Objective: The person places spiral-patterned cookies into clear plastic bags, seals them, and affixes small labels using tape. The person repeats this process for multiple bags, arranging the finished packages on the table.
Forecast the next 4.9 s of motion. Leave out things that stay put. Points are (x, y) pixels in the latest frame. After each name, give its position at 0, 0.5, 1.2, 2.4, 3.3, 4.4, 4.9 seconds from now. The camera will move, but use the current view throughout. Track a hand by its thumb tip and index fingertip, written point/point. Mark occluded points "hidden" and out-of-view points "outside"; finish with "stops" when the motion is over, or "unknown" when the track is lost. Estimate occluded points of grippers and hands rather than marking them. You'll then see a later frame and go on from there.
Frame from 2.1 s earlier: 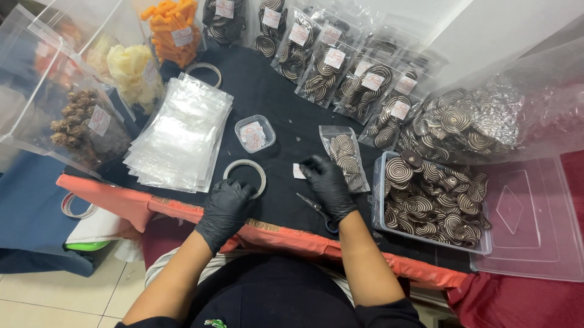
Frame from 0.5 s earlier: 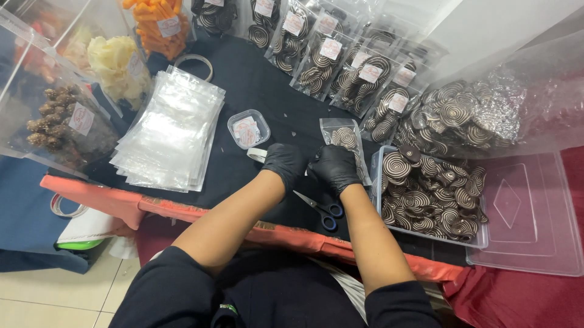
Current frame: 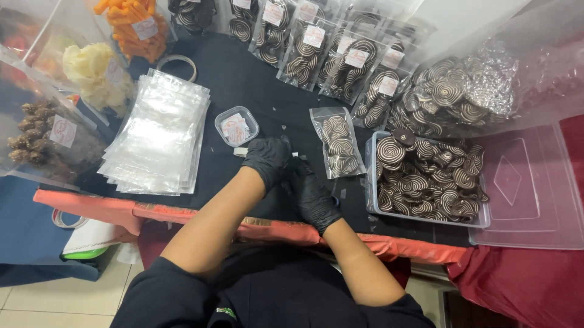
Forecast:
roll of clear tape: (246, 152) (242, 154) (236, 156) (227, 175) stops
small white paper label: (296, 155) (290, 161) (290, 161) (290, 161) (310, 172) (339, 157) (331, 156)
blue-handled scissors: (327, 198) (317, 197) (304, 195) (303, 208) (329, 206) stops
clear bag filled with spiral cookies: (338, 142) (338, 142) (338, 142) (338, 142) (338, 142) (324, 160) (324, 163)
left hand: (289, 156)/(283, 147) (270, 163)/(263, 144) (263, 166)/(258, 150) (255, 174)/(249, 165) (308, 166)/(305, 162) (322, 156)/(309, 129) (326, 161)/(309, 132)
right hand: (281, 181)/(283, 163) (282, 180)/(288, 159) (303, 216)/(301, 196) (305, 224)/(301, 206) (318, 182)/(331, 160) (350, 165)/(352, 160) (337, 163)/(339, 159)

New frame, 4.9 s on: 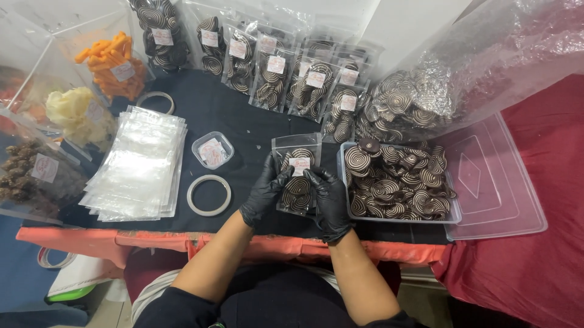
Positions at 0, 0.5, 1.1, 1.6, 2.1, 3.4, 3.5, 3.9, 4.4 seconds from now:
small white paper label: (299, 167) (303, 169) (305, 170) (297, 174) (290, 122) (200, 43) stops
clear bag filled with spiral cookies: (297, 175) (301, 177) (301, 179) (295, 182) (289, 127) (206, 57) stops
left hand: (295, 171)/(277, 146) (298, 168)/(287, 148) (290, 170)/(293, 157) (292, 167)/(296, 159) (275, 184)/(259, 160) (278, 186)/(274, 159) (280, 186)/(275, 161) (286, 193)/(282, 169) (215, 207)/(215, 194)
right hand: (304, 171)/(306, 169) (299, 164)/(311, 153) (319, 157)/(315, 163) (323, 152)/(323, 145) (299, 94)/(297, 89) (232, 33)/(203, 2) (232, 34)/(204, 3) (230, 82)/(225, 61) (293, 191)/(295, 169)

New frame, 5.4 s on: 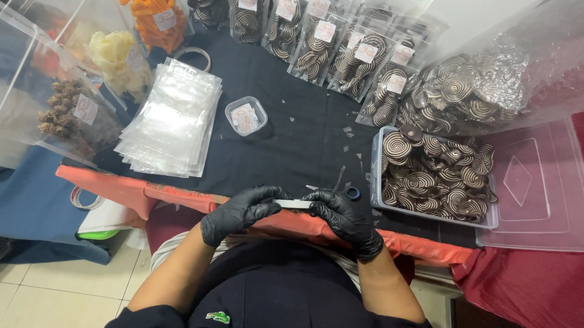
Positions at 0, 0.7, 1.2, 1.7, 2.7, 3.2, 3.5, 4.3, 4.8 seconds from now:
roll of clear tape: (292, 204) (301, 209) (306, 211) (308, 215) (311, 225) (311, 224) (312, 224) stops
left hand: (278, 205)/(284, 193) (293, 208)/(304, 200) (298, 214)/(306, 208) (299, 217)/(307, 213) (305, 217)/(313, 215) (303, 220)/(309, 215) (307, 224)/(309, 218) (310, 224)/(309, 218) (310, 224)/(312, 225)
right hand: (306, 204)/(301, 204) (318, 208)/(314, 208) (318, 210)/(315, 210) (318, 213)/(314, 213) (322, 223)/(316, 223) (320, 226)/(314, 223) (320, 224)/(314, 223) (326, 218)/(320, 216) (325, 223)/(319, 224)

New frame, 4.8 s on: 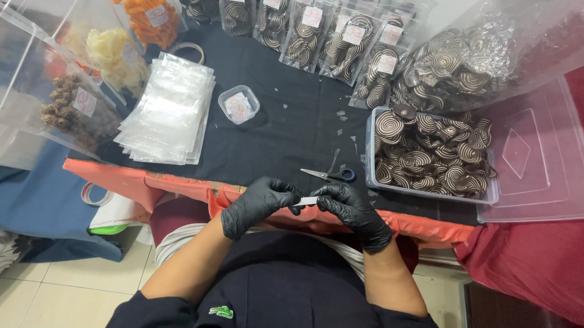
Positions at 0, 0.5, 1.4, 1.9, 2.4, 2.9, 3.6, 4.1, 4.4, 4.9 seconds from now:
roll of clear tape: (306, 200) (306, 198) (261, 167) (215, 148) (215, 144) (220, 146) (224, 151) stops
empty clear zip bag: hidden hidden hidden hidden hidden hidden (168, 100) (174, 102) (174, 104) (276, 118)
left hand: (300, 200)/(303, 202) (299, 206)/(306, 193) (271, 192)/(267, 186) (237, 152)/(231, 139) (242, 146)/(233, 134) (246, 153)/(240, 134) (273, 157)/(266, 145) (200, 118)/(149, 81) (194, 110)/(143, 73) (264, 170)/(243, 115)
right hand: (314, 197)/(309, 199) (324, 192)/(318, 192) (305, 157)/(306, 159) (272, 126)/(272, 126) (272, 127)/(271, 125) (285, 127)/(284, 126) (324, 171)/(316, 161) (324, 171)/(316, 163) (323, 172)/(317, 165) (341, 164)/(341, 149)

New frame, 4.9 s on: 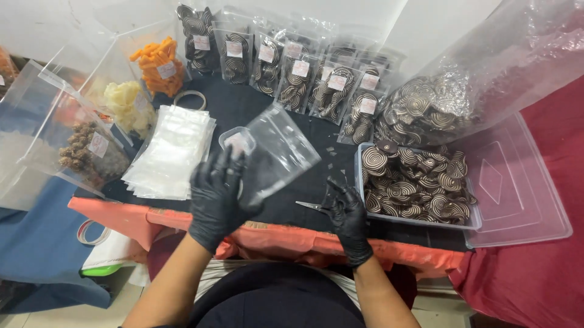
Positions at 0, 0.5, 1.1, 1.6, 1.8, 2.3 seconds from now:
empty clear zip bag: (272, 155) (340, 185) (325, 187) (322, 191) (325, 188) (318, 172)
left hand: (262, 202)/(243, 153) (339, 239)/(331, 194) (324, 223)/(320, 203) (319, 218)/(315, 203) (320, 211)/(319, 200) (335, 206)/(328, 198)
right hand: (332, 194)/(332, 181) (347, 223)/(347, 209) (320, 225)/(318, 210) (320, 223)/(319, 208) (320, 214)/(321, 193) (336, 200)/(338, 179)

